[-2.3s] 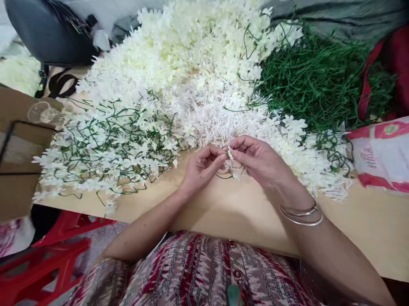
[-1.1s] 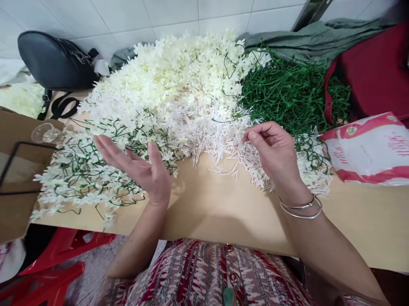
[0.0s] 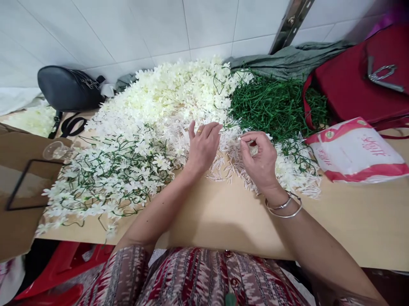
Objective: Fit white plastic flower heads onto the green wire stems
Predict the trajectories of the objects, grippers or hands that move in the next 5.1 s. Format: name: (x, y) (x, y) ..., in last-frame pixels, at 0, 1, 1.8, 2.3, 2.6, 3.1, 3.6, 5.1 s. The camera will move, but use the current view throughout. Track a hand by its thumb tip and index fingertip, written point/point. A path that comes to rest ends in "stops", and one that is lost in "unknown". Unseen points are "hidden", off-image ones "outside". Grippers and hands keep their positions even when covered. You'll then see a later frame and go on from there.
green wire stem: (228, 127) (224, 129) (218, 140) (219, 193) (219, 193) (219, 193) (219, 193) (209, 198)
left hand: (218, 135)/(225, 129) (218, 135)/(219, 134) (209, 148)/(211, 150) (213, 139)/(216, 130) (213, 130)/(215, 131) (229, 147)/(228, 147) (231, 148)/(228, 152) (209, 178)/(208, 180)
right hand: (243, 142)/(242, 145) (243, 140)/(243, 141) (241, 142)/(243, 140) (244, 139)/(246, 139) (235, 144)/(240, 144) (231, 150)/(230, 148) (231, 150)/(235, 141) (233, 148)/(236, 148)

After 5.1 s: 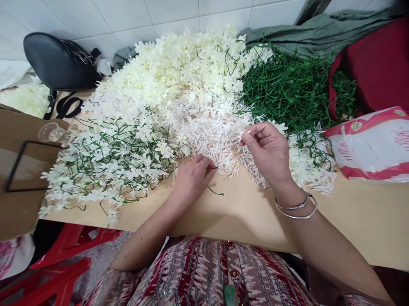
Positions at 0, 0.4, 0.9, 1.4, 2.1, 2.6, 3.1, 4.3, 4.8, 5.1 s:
green wire stem: (212, 189) (208, 177) (210, 180) (207, 182) (214, 178) (211, 182) (204, 197) (203, 192) stops
white plastic flower head: (243, 136) (227, 152) (224, 156) (221, 158) (224, 154) (223, 158) hidden (220, 202) stops
white plastic flower head: hidden hidden hidden hidden hidden hidden hidden (227, 148) (216, 148) (221, 151)
left hand: (212, 168)/(211, 170) (221, 156)/(217, 157) (222, 160)/(219, 161) (219, 160)/(217, 163) (220, 158)/(218, 157) (222, 161)/(219, 162) (223, 182)/(220, 184) (210, 149)/(207, 147) (213, 149)/(214, 146) (219, 155)/(221, 149)
right hand: (241, 137)/(246, 136) (226, 153)/(228, 153) (222, 159)/(226, 159) (217, 159)/(221, 160) (227, 149)/(225, 144) (219, 160)/(225, 159) (232, 145)/(235, 144) (229, 149)/(232, 150) (215, 156)/(225, 158) (218, 155)/(226, 156)

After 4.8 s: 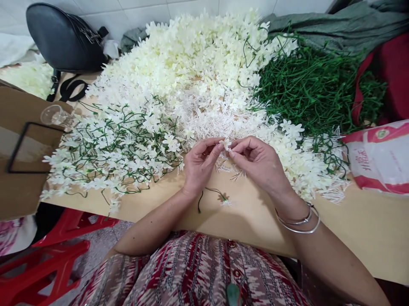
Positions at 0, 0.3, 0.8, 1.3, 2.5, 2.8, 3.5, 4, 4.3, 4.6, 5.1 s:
green wire stem: (206, 189) (206, 189) (206, 189) (206, 189) (206, 189) (206, 189) (209, 189) (224, 152) (225, 154) (226, 156) (225, 160)
white plastic flower head: (226, 144) (231, 148) (231, 147) (235, 146) (228, 149) (225, 149) (243, 142) (243, 147) (235, 154) (232, 157) (230, 159)
left hand: (223, 145)/(224, 142) (230, 152)/(232, 146) (230, 151)/(228, 146) (234, 155)/(233, 147) (215, 146)/(210, 146) (224, 152)/(221, 152) (204, 210)/(202, 216) (228, 155)/(226, 153) (227, 157)/(224, 149) (230, 161)/(226, 151) (231, 164)/(225, 160)
right hand: (225, 153)/(234, 156) (228, 152)/(236, 154) (228, 149)/(236, 151) (235, 147)/(236, 147) (228, 151)/(229, 147) (226, 154)/(226, 147) (244, 142)/(247, 143) (243, 144)/(247, 144) (232, 155)/(240, 150) (229, 158)/(240, 153) (225, 164)/(236, 158)

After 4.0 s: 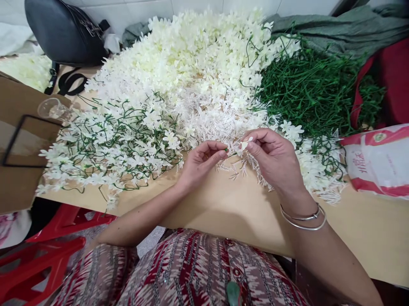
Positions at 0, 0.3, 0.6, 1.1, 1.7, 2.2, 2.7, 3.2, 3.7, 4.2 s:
green wire stem: (224, 150) (224, 153) (225, 155) (224, 159) (225, 159) (219, 171) (218, 175) stops
white plastic flower head: hidden hidden hidden hidden hidden (227, 179) (226, 184) (227, 185) (224, 185) (222, 187)
white plastic flower head: (243, 146) (234, 152) (232, 156) stops
left hand: (227, 153)/(226, 151) (227, 156)/(224, 148) (229, 159)/(225, 150) (230, 162)/(224, 158) (232, 164)/(230, 161) (229, 162)/(227, 166) (229, 160)/(225, 167) stops
right hand: (243, 143)/(246, 143) (231, 154)/(239, 149) (229, 156)/(239, 152) (224, 163)/(235, 157) (227, 160)/(241, 154) (224, 160)/(238, 156) (227, 156)/(232, 149) (226, 159)/(233, 159) stops

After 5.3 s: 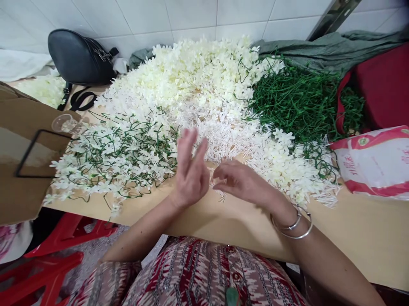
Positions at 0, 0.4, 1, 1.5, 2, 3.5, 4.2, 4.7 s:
white plastic flower head: hidden hidden hidden hidden hidden (233, 108) (233, 118) (226, 148)
left hand: (201, 163)/(206, 143) (223, 152)/(225, 131) (221, 144)/(228, 138) (244, 210)/(236, 191) (241, 176)/(238, 176) (230, 114)/(234, 108) (234, 120)/(229, 123) (229, 150)/(222, 148)
right hand: (211, 187)/(214, 184) (226, 164)/(222, 167) (234, 150)/(228, 156) (248, 146)/(236, 147) (243, 148)/(231, 148) (241, 150)/(233, 153) (246, 142)/(246, 142) (239, 148)/(248, 144)

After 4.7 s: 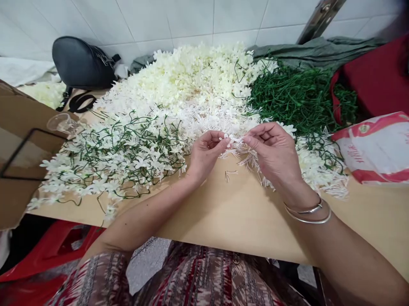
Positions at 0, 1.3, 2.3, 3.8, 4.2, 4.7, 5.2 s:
white plastic flower head: (229, 139) (236, 141) (238, 141) (231, 143) stops
left hand: (233, 140)/(225, 140) (236, 143)/(234, 143) (238, 143)/(236, 144) (235, 142)/(227, 145) (236, 142)/(228, 144) stops
right hand: (243, 138)/(252, 133) (243, 141)/(244, 148) (238, 143)/(240, 139) unknown

